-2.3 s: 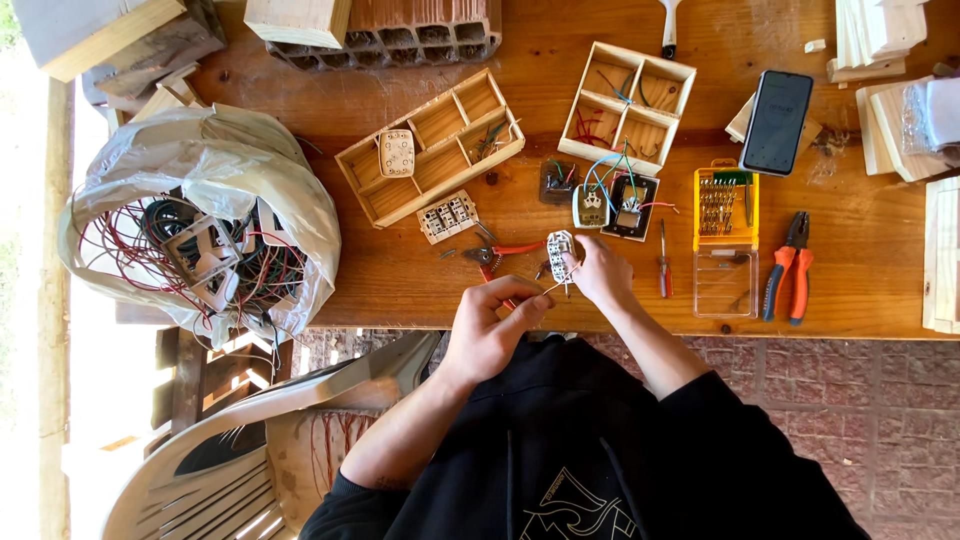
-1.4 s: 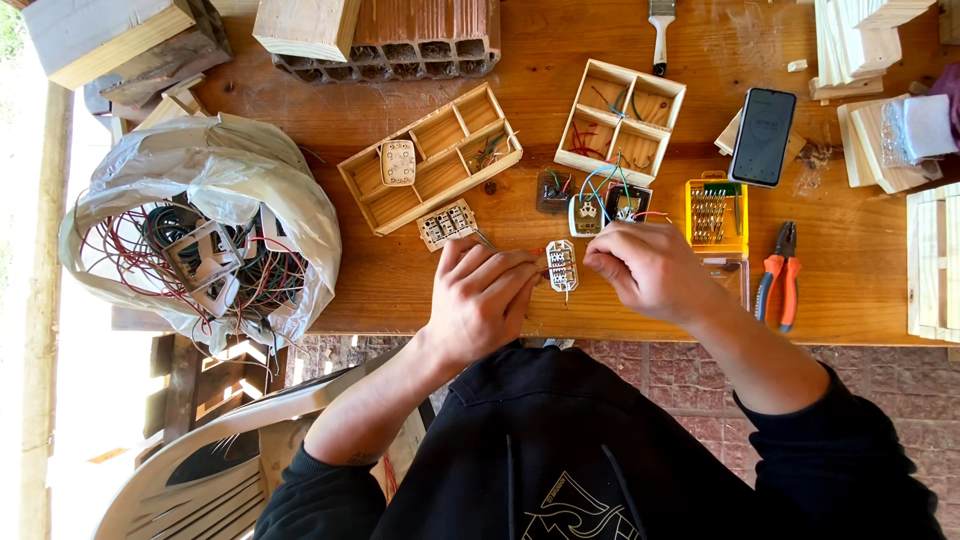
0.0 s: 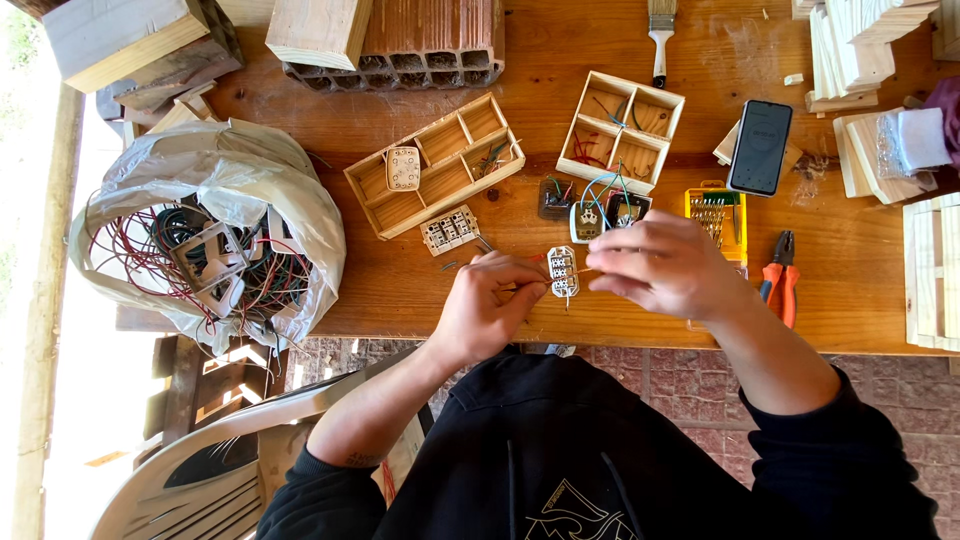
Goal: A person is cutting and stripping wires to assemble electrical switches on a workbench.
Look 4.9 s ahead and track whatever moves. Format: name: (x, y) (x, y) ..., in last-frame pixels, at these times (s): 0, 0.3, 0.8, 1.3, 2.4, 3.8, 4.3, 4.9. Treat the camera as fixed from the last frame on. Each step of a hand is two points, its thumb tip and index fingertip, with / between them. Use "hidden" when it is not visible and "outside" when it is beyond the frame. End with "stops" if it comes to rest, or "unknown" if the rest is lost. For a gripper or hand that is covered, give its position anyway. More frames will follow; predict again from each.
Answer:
oval cream switch block: (562, 272) (562, 272) (562, 272) (562, 272) (562, 272) (574, 246) stops
short cream wire: (567, 276) (568, 279) (570, 280) (566, 287) (522, 236) (549, 286) stops
left hand: (543, 282)/(543, 285) (545, 289)/(551, 292) (544, 290)/(548, 291) (548, 295)/(552, 298) (498, 249)/(500, 253) (542, 304)/(544, 292) stops
right hand: (595, 285)/(592, 250) (593, 277)/(593, 275) (591, 276)/(596, 270) (592, 290)/(587, 273) (625, 234)/(641, 267) (575, 236)/(575, 236) stops

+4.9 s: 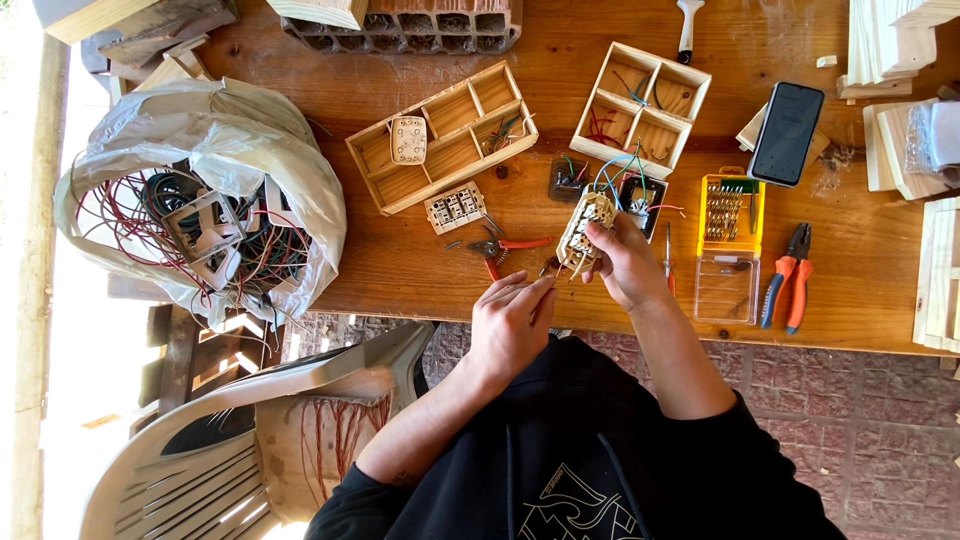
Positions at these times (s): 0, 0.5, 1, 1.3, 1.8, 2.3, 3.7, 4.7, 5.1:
left hand: (551, 290)/(553, 279) (553, 292)/(554, 283) (550, 293)/(552, 284) (550, 293)/(552, 284) (548, 295)/(550, 287) (540, 287)/(544, 269) (550, 282)/(553, 277) (543, 271)/(542, 269) (551, 272)/(547, 265)
right hand: (588, 223)/(588, 218) (586, 221)/(587, 218) (585, 222)/(588, 218) (584, 224)/(587, 219) (582, 227)/(586, 222) (582, 230)/(595, 219) (579, 235)/(591, 217) stops

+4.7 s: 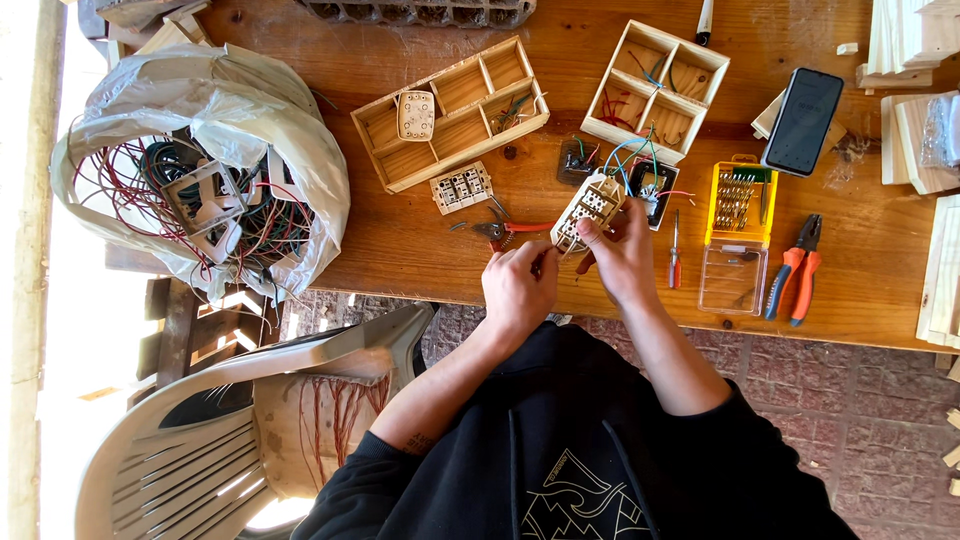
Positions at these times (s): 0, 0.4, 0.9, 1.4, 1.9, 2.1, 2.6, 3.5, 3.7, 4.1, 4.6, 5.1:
short cream wire: (557, 246) (559, 247) hidden hidden hidden hidden hidden hidden hidden hidden hidden (580, 248)
left hand: (551, 253)/(550, 252) (559, 255)/(555, 247) (554, 247)/(554, 248) (551, 245)/(551, 245) (549, 244)/(551, 241) (551, 237)/(552, 235) (548, 243)/(547, 241) (551, 246)/(558, 242) (560, 250)/(558, 242) (560, 246)/(563, 244) (558, 240)/(563, 239) (573, 245)/(567, 241)
right hand: (580, 218)/(602, 204) (584, 216)/(596, 202) (574, 226)/(588, 210) (573, 222)/(591, 205) (569, 226)/(590, 210) (569, 219)/(591, 207) (570, 223)/(592, 209) (578, 227)/(600, 211) (590, 218)/(609, 205) (585, 219)/(605, 204) (583, 221)/(605, 205) (601, 212)/(621, 202)

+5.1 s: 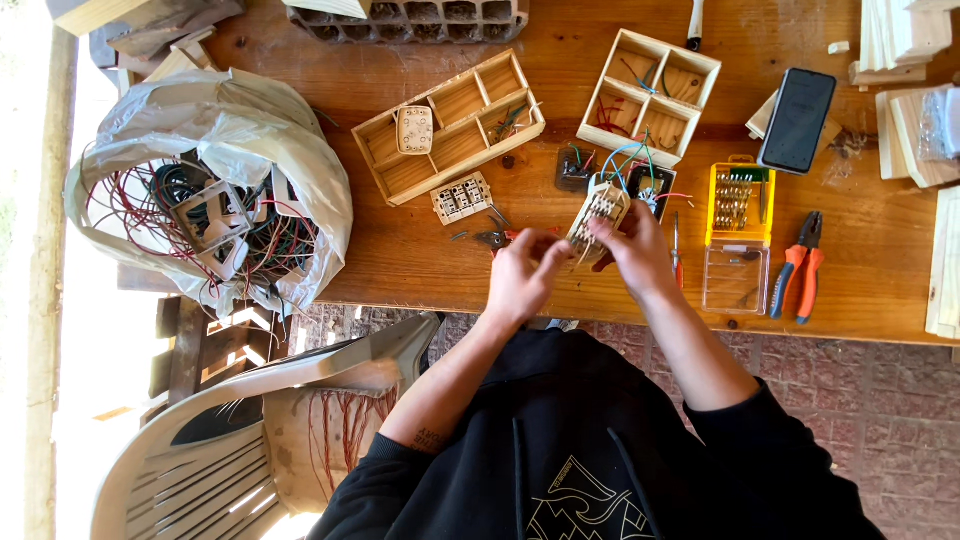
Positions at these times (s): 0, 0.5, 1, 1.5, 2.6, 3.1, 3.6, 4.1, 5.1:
oval cream switch block: (598, 218) (589, 207) (528, 176) (524, 169) stops
rectangular cream switch block: (461, 198) (461, 198) (461, 198) (461, 198) (500, 205) (589, 253) (585, 252) stops
short blue wire: hidden hidden (498, 216) hidden hidden hidden (534, 205) (543, 249) (475, 210)
left hand: (569, 250)/(564, 246) (560, 241)/(556, 247) (530, 294)/(527, 295) (450, 222)/(432, 211) (490, 222)/(473, 159) (504, 219)/(504, 210) (526, 210)/(529, 203) (537, 251)/(534, 241) (482, 224)/(486, 213)
right hand: (596, 217)/(616, 206) (585, 207)/(601, 196) (524, 188)/(551, 169) (540, 243)/(550, 227) (526, 212)/(527, 183) (595, 262)/(620, 254) (585, 265)/(606, 244) (540, 251)/(539, 239) (502, 289)/(521, 231)

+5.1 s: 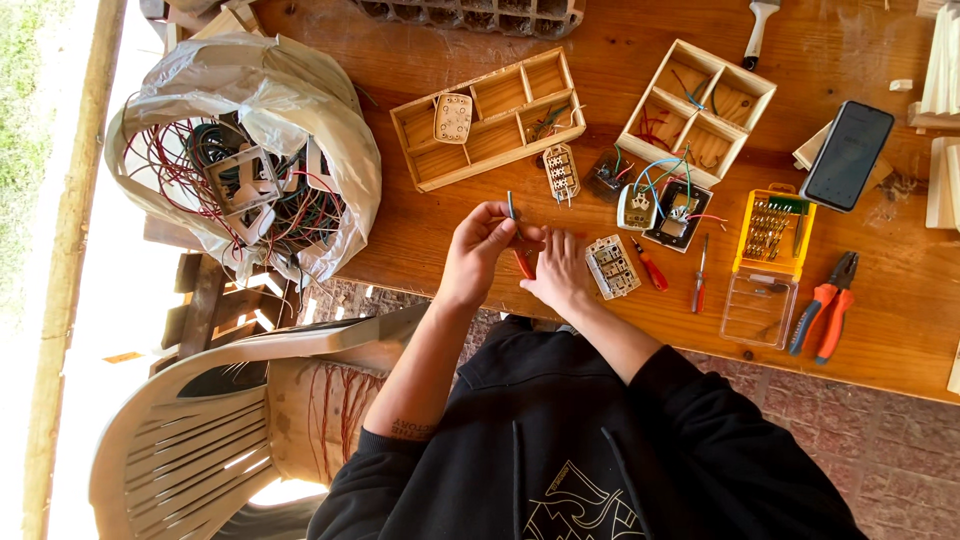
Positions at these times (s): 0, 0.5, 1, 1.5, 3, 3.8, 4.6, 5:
red-handled shears: (523, 249) (574, 233) (606, 257) (612, 253) (622, 261) (618, 263) (675, 317) (637, 350)
short blue wire: (510, 206) (539, 206) (595, 217) (608, 222) (626, 218) (628, 221) (621, 241) (629, 270)
left hand: (516, 220)/(521, 210) (535, 223)/(534, 217) (586, 218)/(591, 214) (599, 217)/(602, 220) (615, 224)/(608, 226) (613, 227)/(604, 226) (611, 241)/(617, 237) (610, 262)/(624, 260)
right hand: (520, 288)/(548, 231) (573, 260)/(567, 231) (598, 305)/(585, 274) (599, 296)/(594, 268) (608, 303)/(607, 284) (602, 311)/(605, 288) (672, 236)/(637, 253) (629, 272)/(628, 285)

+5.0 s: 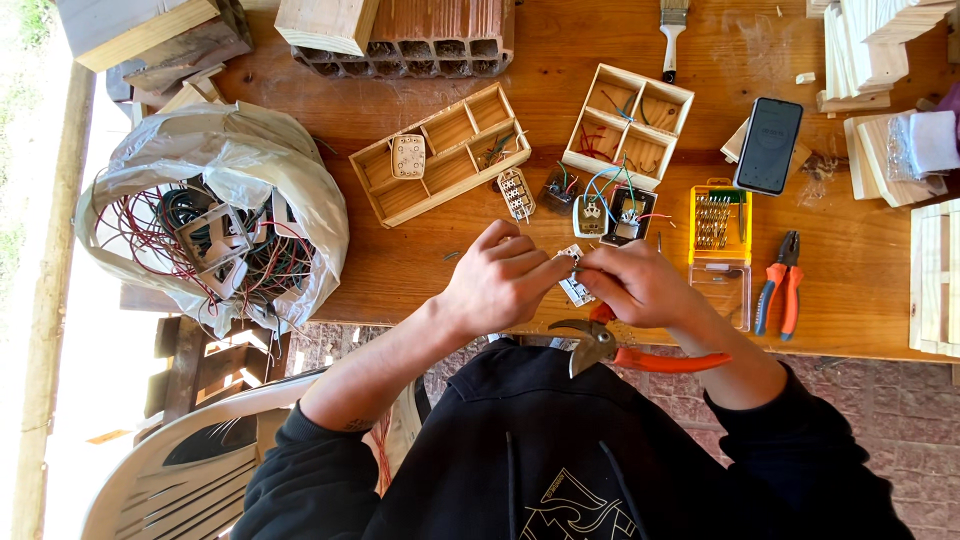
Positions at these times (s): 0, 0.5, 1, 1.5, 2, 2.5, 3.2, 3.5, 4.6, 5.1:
red-handled shears: (605, 347) (609, 366) (575, 264) (587, 257) (589, 247) (583, 268) (583, 261) (575, 254) (581, 289) (585, 288)
short blue wire: (576, 268) (571, 288) (523, 235) (578, 289) (559, 259) (560, 244) (573, 277) (590, 280) (567, 258) (569, 252)
left hand: (555, 263)/(569, 260) (558, 288)/(557, 287) (513, 242)/(515, 243) (573, 295)/(569, 294) (555, 272)/(554, 270) (546, 249)/(548, 248) (572, 288)/(569, 293) (586, 290)/(576, 287) (560, 264)/(559, 262) (560, 262)/(563, 260)
right hand: (578, 271)/(580, 283) (583, 292)/(582, 302) (602, 252)/(587, 288) (604, 253)/(568, 248) (592, 254)/(589, 272) (585, 295)/(558, 277) (586, 267)/(565, 255) (595, 261)/(557, 257) (568, 328)/(549, 303) (571, 324)/(554, 302)

